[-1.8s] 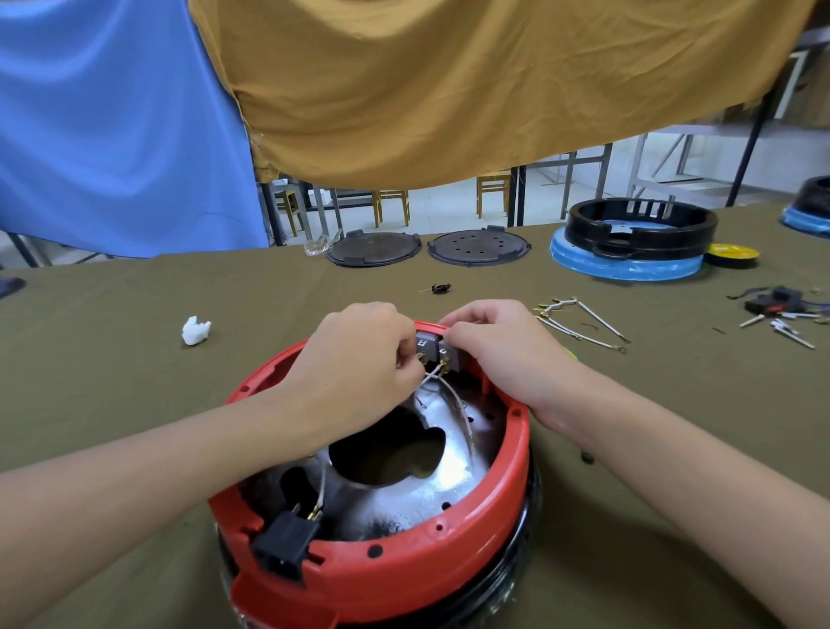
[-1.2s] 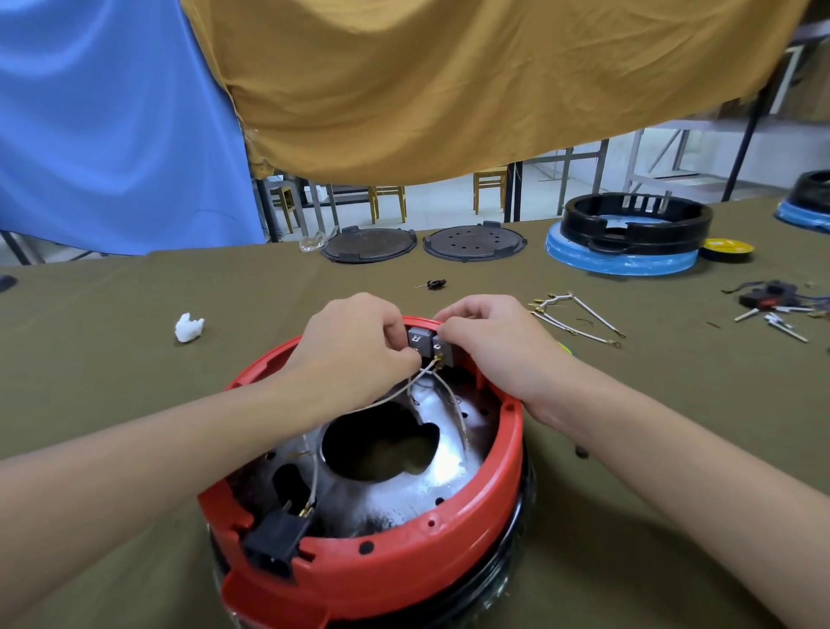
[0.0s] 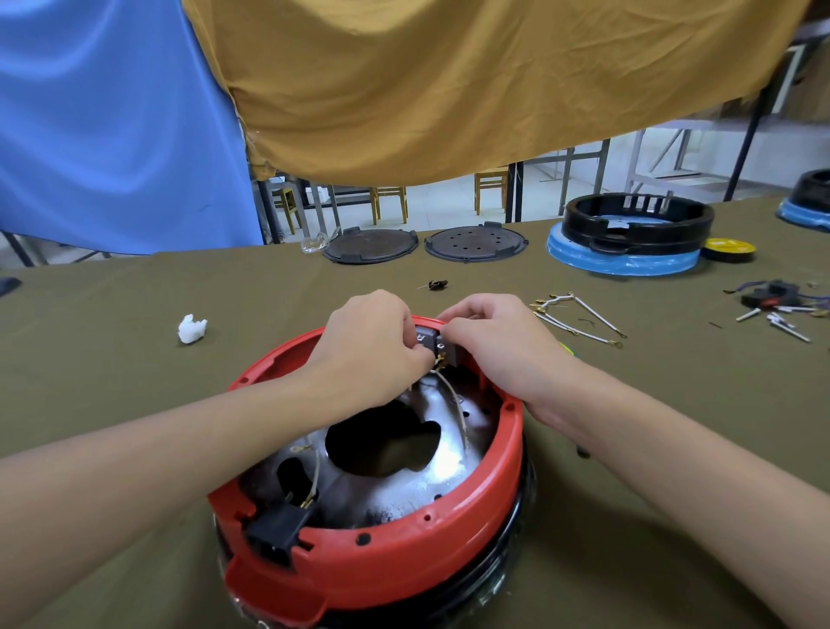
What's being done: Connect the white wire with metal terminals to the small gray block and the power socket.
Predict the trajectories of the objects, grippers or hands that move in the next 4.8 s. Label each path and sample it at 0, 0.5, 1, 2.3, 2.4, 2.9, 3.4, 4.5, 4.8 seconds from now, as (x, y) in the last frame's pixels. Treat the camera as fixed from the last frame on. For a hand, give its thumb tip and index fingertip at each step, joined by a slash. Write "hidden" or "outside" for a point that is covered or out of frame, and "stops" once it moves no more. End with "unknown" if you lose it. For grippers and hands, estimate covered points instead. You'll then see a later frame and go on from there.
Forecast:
round red appliance housing with black base: (371, 464) (368, 464) (367, 463) (362, 450) stops

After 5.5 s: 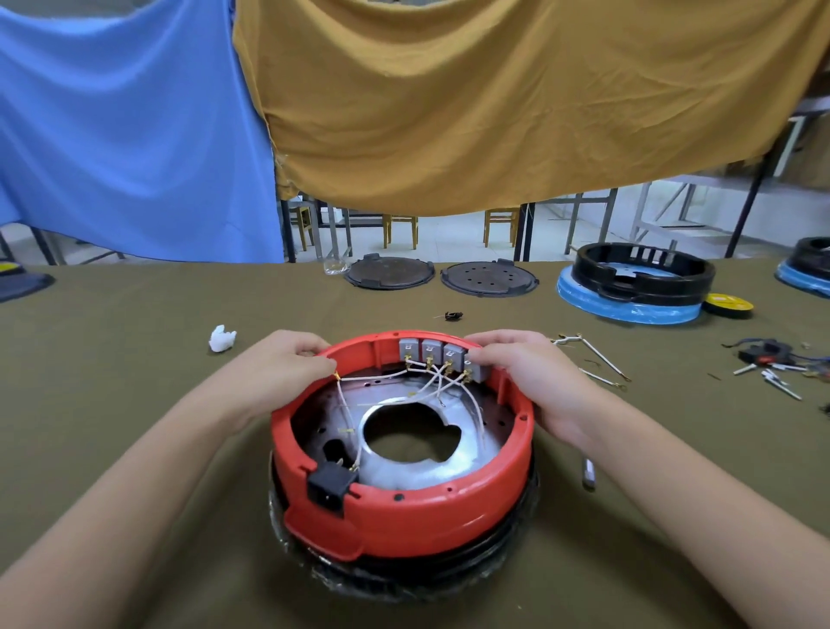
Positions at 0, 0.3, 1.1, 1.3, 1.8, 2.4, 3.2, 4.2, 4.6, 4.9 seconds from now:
round red appliance housing with black base: (403, 451) (393, 441) (406, 423) (413, 422) (433, 446) (433, 446) (433, 446) (433, 446) (433, 446) (427, 485)
white wire with metal terminals: hidden hidden (562, 346) (561, 332) (471, 337) (469, 318) (490, 323) (548, 324) (500, 276) (613, 303)
white wire with metal terminals: hidden hidden (564, 341) (555, 318) (460, 316) (292, 296) (318, 369) (405, 340) (440, 331) (563, 340)
left hand: (331, 363)/(345, 372) (332, 360)/(348, 337) (329, 364)/(345, 337) (335, 361)/(351, 335) (392, 318)/(396, 312) (265, 285)/(281, 297) (304, 353)/(306, 365) (358, 329)/(369, 325) (373, 323)/(383, 321) (359, 379)/(378, 367)
right hand: (471, 359)/(457, 350) (545, 307)/(527, 306) (566, 347)/(581, 366) (554, 317)/(554, 335) (451, 310)/(453, 328) (480, 317)/(459, 315) (497, 325)/(488, 340) (478, 299)/(493, 324) (465, 329)/(501, 310) (572, 343)/(603, 323)

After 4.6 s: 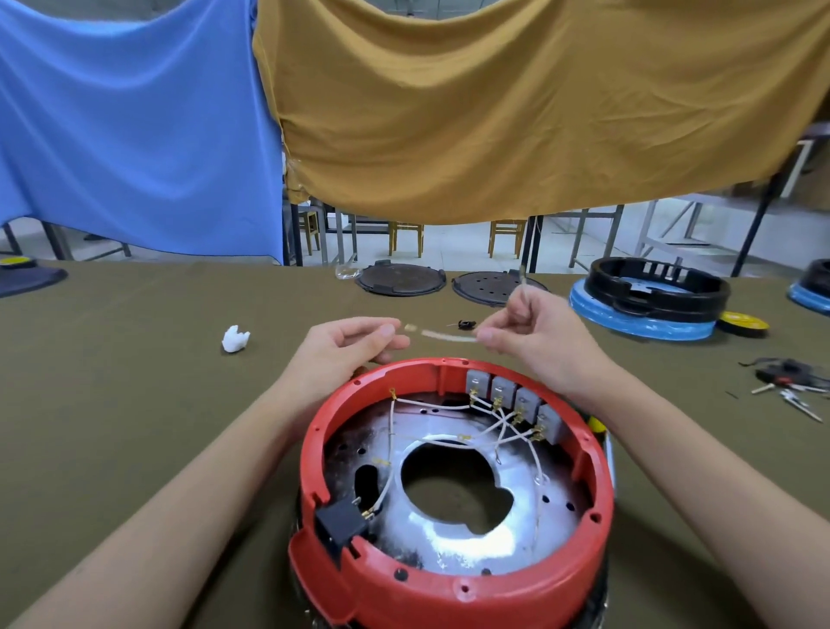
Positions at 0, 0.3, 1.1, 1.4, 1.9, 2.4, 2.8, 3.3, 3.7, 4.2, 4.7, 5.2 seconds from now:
round red appliance housing with black base: (454, 497) (446, 495) (455, 477) (461, 475) (492, 479) (514, 479) stops
white wire with metal terminals: (524, 285) (633, 317) (526, 329) (502, 342) (464, 344) (446, 348) (434, 389) (431, 393) (429, 395) (422, 398) (445, 403) (417, 403)
white wire with metal terminals: (460, 338) (581, 352) hidden hidden hidden hidden hidden hidden hidden hidden hidden hidden
left hand: (394, 328)/(402, 327) (380, 384)/(397, 373) (376, 380)/(399, 360) (379, 382)/(396, 365) (407, 375)/(423, 360) (409, 383)/(431, 363) (395, 391)/(425, 363) (395, 388)/(428, 363) (396, 390)/(429, 364) (398, 387)/(431, 361) stops
right hand: (485, 338)/(524, 320) (590, 356)/(623, 336) (515, 318)/(507, 326) (495, 339)/(491, 342) (432, 352)/(434, 356) (434, 347)/(438, 354) (421, 385)/(433, 394) (424, 387)/(427, 398) (423, 391)/(426, 402) (414, 390)/(419, 402) (418, 373)/(428, 394) (418, 391)/(421, 409)

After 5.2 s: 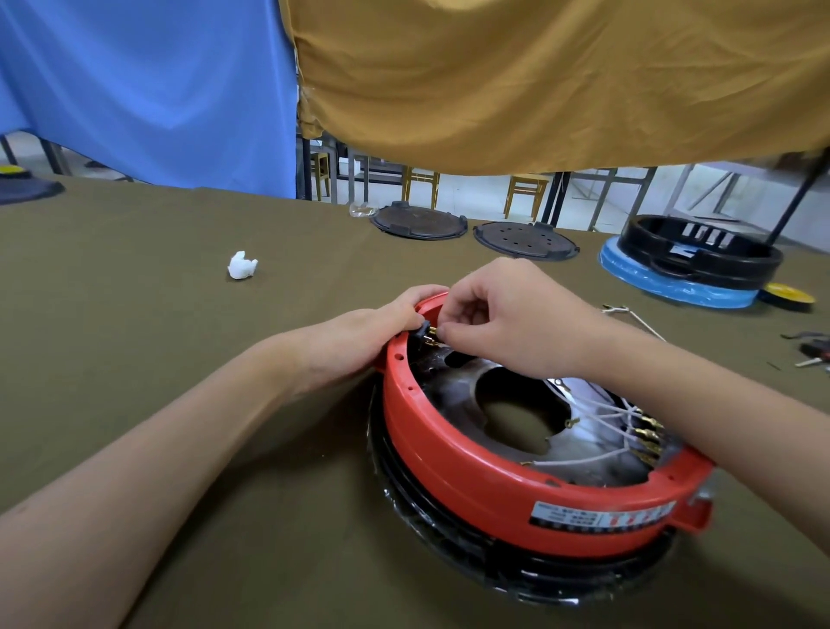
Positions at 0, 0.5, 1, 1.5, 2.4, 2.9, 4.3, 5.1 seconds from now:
round red appliance housing with black base: (537, 431) (536, 431) (514, 418) (482, 403) (494, 410) stops
white wire with metal terminals: hidden hidden hidden (624, 309) (522, 243) (452, 267) (472, 297) (466, 294)
left hand: (424, 320)/(459, 295) (419, 319)/(458, 294) (402, 318)/(448, 290) (378, 307)/(418, 286) (392, 298)/(421, 279) (424, 267)/(426, 266) (446, 284)/(443, 265) (438, 277)/(440, 252)
right hand: (444, 329)/(447, 348) (458, 271)/(456, 301) (598, 237)/(579, 242) (627, 314)/(625, 319) (518, 238)/(505, 261) (455, 272)/(454, 279) (457, 282)/(461, 289) (456, 280)/(455, 290)

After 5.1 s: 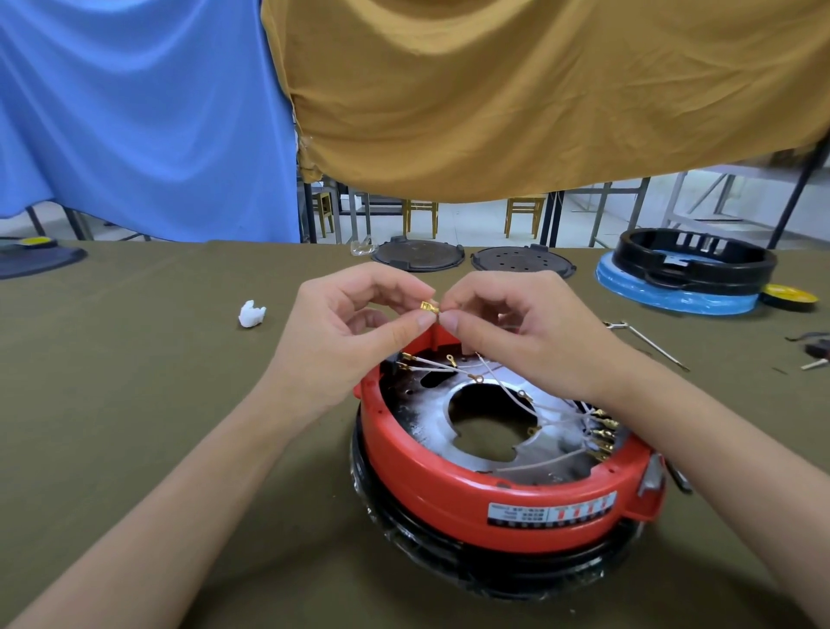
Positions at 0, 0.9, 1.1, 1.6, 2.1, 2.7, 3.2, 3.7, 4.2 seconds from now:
white wire with metal terminals: (456, 332) (443, 304) (440, 310) (462, 299) (456, 295) (461, 285) (440, 328) (439, 348) (415, 360)
left hand: (429, 318)/(429, 295) (422, 299)/(429, 312) (426, 308)/(427, 318) (409, 312)/(412, 322) (406, 313)/(403, 326) (384, 299)/(384, 310) (428, 324)/(432, 331) (398, 326)/(414, 315) (387, 334)/(416, 328)
right hand: (447, 319)/(446, 328) (459, 288)/(452, 296) (453, 294)/(446, 300) (443, 315)/(442, 258) (464, 292)/(462, 285) (471, 305)/(466, 277) (435, 324)/(436, 327) (426, 339)/(432, 353) (416, 354)/(433, 371)

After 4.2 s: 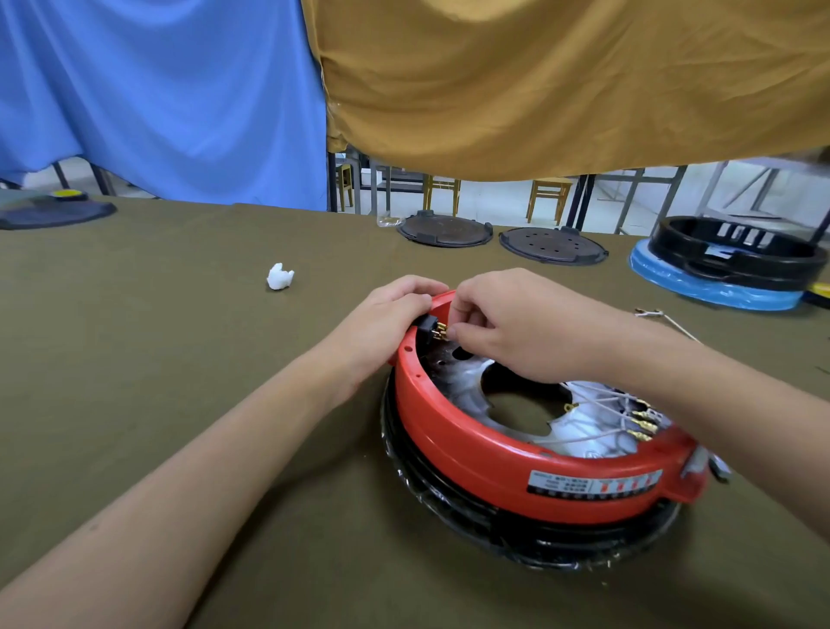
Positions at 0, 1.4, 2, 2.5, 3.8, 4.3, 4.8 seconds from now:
right hand: (452, 323)/(467, 342) (450, 306)/(457, 324) (443, 323)/(450, 344) (446, 325)/(456, 342) (450, 335)/(457, 328) stops

